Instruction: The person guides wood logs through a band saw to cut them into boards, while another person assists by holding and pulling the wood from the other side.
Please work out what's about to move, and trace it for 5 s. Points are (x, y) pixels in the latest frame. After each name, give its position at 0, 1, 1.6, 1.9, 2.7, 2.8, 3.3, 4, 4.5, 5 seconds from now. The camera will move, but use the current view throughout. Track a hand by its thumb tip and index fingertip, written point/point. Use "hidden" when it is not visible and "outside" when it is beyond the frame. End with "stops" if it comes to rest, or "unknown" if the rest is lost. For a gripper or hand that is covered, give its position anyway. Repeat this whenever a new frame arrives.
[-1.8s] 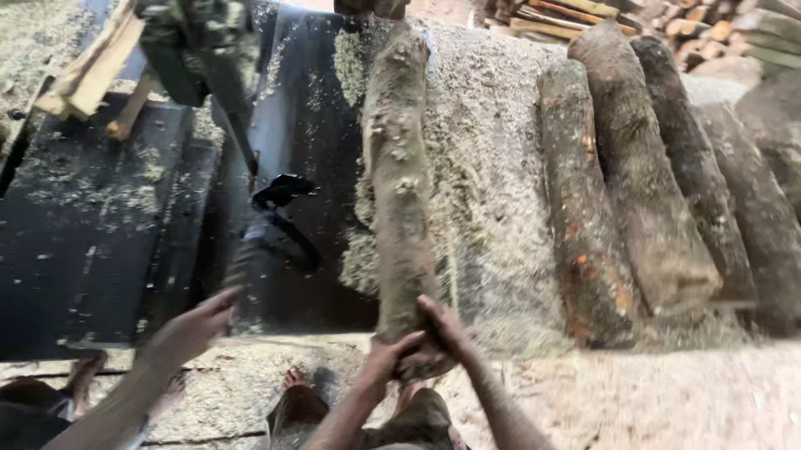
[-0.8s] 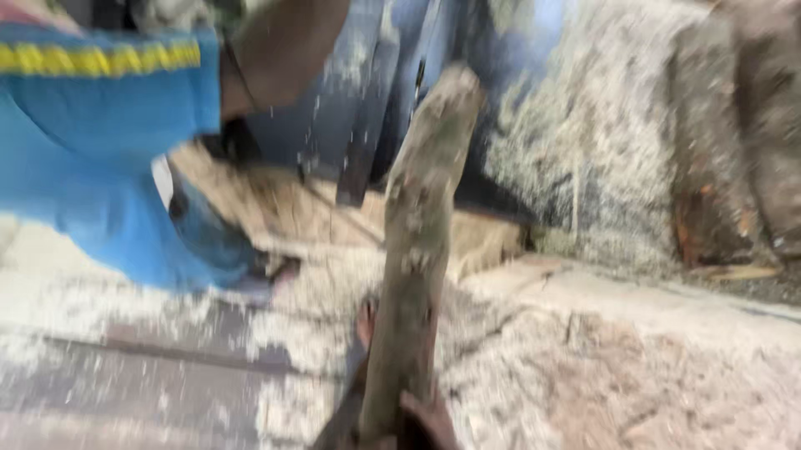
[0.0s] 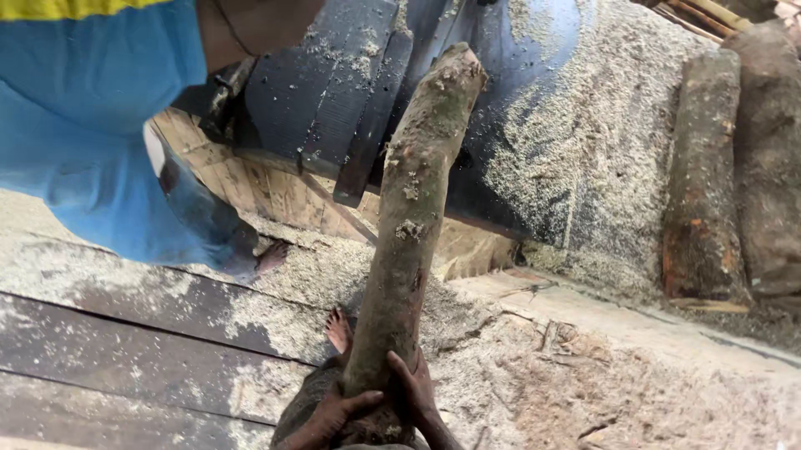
knobby wood log: (405, 238) (416, 182) (426, 152) (431, 132) (445, 93) (446, 74) (452, 60) (454, 74) (564, 153) (564, 153)
left hand: (377, 392)/(368, 375) (394, 306)/(382, 303) (410, 248)/(391, 249) (417, 227)/(409, 236) (433, 182)/(411, 201) (434, 169)/(407, 193) (444, 120)/(426, 144) (409, 203)/(405, 210) (376, 252)/(362, 255) (374, 255)/(366, 257)
right hand: (394, 356)/(399, 344) (409, 276)/(418, 271) (421, 220)/(431, 225) (433, 191)/(435, 204) (450, 151)/(446, 152) (454, 140)/(447, 145) (464, 91)/(462, 119) (466, 62)/(482, 72) (510, 27)/(527, 38) (636, 225)/(643, 216)

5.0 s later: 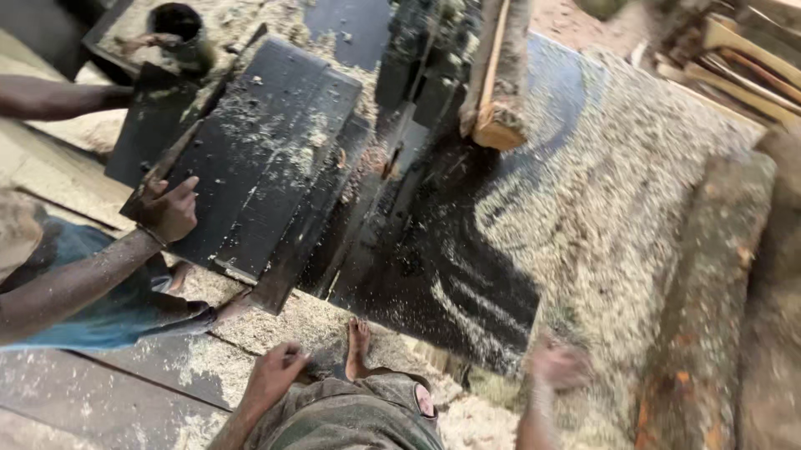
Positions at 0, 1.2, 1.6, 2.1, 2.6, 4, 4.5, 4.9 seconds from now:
narrow bark-covered slab with a knot: (476, 69) (454, 245) (347, 354) (278, 426) (307, 321) (291, 203) (343, 159) (343, 159)
left hand: (306, 357)/(301, 354) (286, 415)/(286, 414) outside/(285, 432) outside (281, 447)/(279, 442) (299, 337)/(311, 341) (336, 303)/(334, 319) (286, 378)/(281, 387)
right hand: (613, 365)/(616, 365) (389, 358)/(403, 355) outside outside (308, 396)/(340, 367) (328, 292)/(363, 259) (378, 255)/(400, 234) (458, 442)/(464, 432)

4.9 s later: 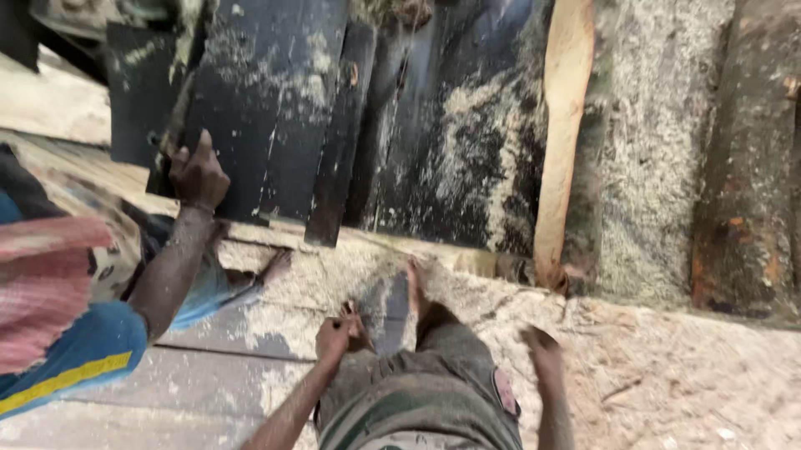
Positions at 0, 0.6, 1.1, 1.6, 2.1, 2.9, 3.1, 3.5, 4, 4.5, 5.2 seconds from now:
knobby wood log: (569, 131) (556, 119) (513, 124) (433, 211) (397, 284) (400, 229) (401, 214) (408, 187) (414, 140) (420, 107) (427, 53)
left hand: (351, 309)/(347, 319) (567, 271)/(548, 246) (517, 269)/(504, 273) (384, 361)/(377, 333) outside/(358, 441) (374, 426)/(351, 367) (376, 404)/(352, 350) (386, 361)/(353, 317) (412, 279)/(366, 243) (395, 204)/(373, 187) (382, 90)/(377, 87)
right hand: (523, 326)/(525, 318) (586, 204)/(557, 211) (504, 243)/(538, 247) (407, 309)/(439, 289) (370, 420)/(414, 381) (378, 349)/(421, 323) (382, 329)/(418, 307) (392, 291)/(428, 273) (416, 216)/(436, 207) (426, 135)/(448, 136) (446, 91)/(452, 96)

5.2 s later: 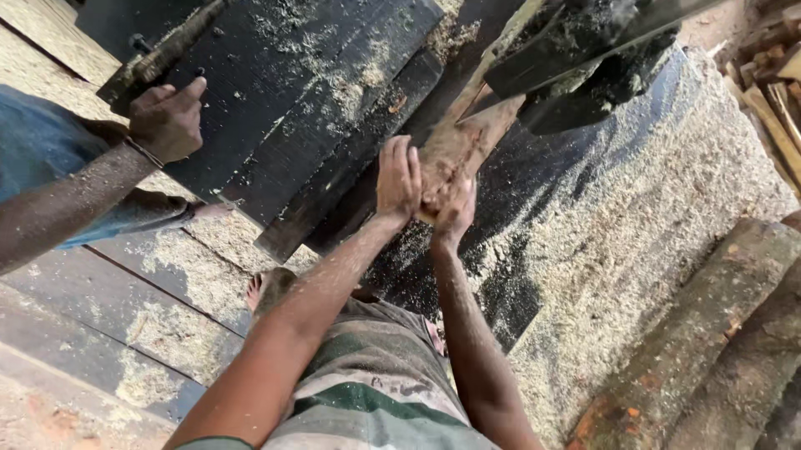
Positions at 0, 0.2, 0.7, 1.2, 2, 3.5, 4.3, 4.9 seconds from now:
knobby wood log: (476, 125) (479, 121) (480, 107) (536, 77) (536, 77) (333, 253) (396, 166) (427, 129)
left hand: (413, 142)/(411, 131) (425, 137)/(418, 133) (299, 285)/(298, 282) (237, 305)/(230, 304) (328, 298)/(327, 289) (183, 389)/(204, 361) (285, 326)/(275, 274) (321, 232)/(333, 209)
right hand: (472, 177)/(475, 175) (490, 150)/(491, 145) (509, 93)/(520, 96) (464, 260)/(498, 285) (363, 438)/(366, 443) (300, 297)/(336, 283) (305, 265)/(350, 265) (358, 176)/(412, 197)

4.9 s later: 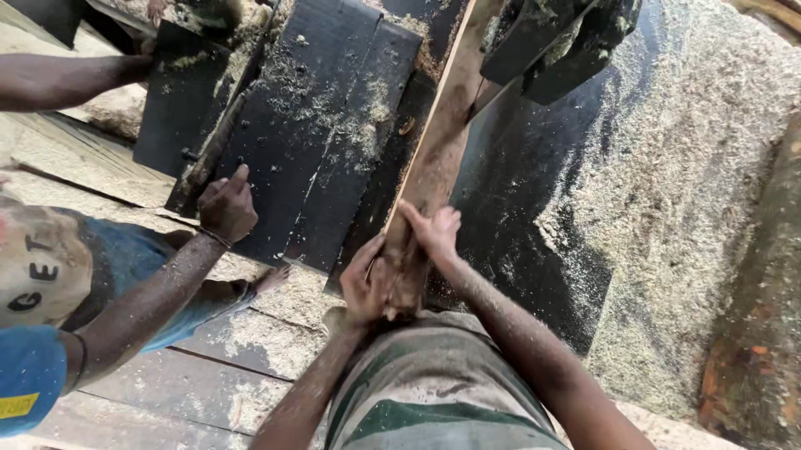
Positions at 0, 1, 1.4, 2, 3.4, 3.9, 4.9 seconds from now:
knobby wood log: (442, 138) (468, 71) (474, 83) (474, 83) (475, 243) (458, 283) (399, 367)
left hand: (380, 259)/(383, 237) (432, 88)/(439, 80) (394, 200)/(394, 182) (319, 384)/(309, 377) (302, 421)/(289, 412) (402, 368)/(388, 361) outside
right hand: (394, 202)/(448, 205) (492, 290)/(523, 261) (484, 290)/(514, 256) (469, 280)/(498, 257) (440, 384)/(432, 361) (464, 419)/(464, 402) outside/(392, 439)

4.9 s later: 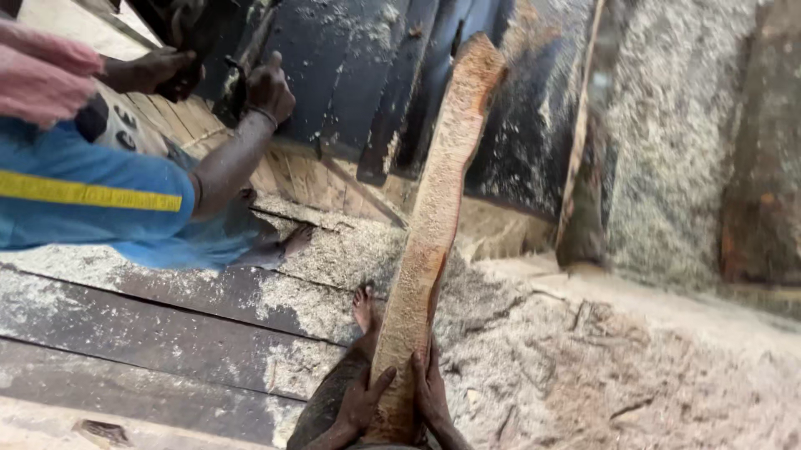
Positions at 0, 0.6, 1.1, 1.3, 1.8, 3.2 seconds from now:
knobby wood log: (432, 231) (445, 150) (459, 76) (462, 57) (470, 38) (479, 36)
left hand: (391, 372)/(384, 365) (411, 289)/(398, 298) (429, 219)/(407, 232) (438, 194)/(410, 181) (447, 166)/(422, 160) (445, 122)/(441, 108)
right hand: (418, 351)/(431, 329) (437, 267)/(452, 257) (453, 204)/(471, 190) (457, 185)/(474, 174) (466, 154)/(481, 145) (486, 49)/(505, 56)

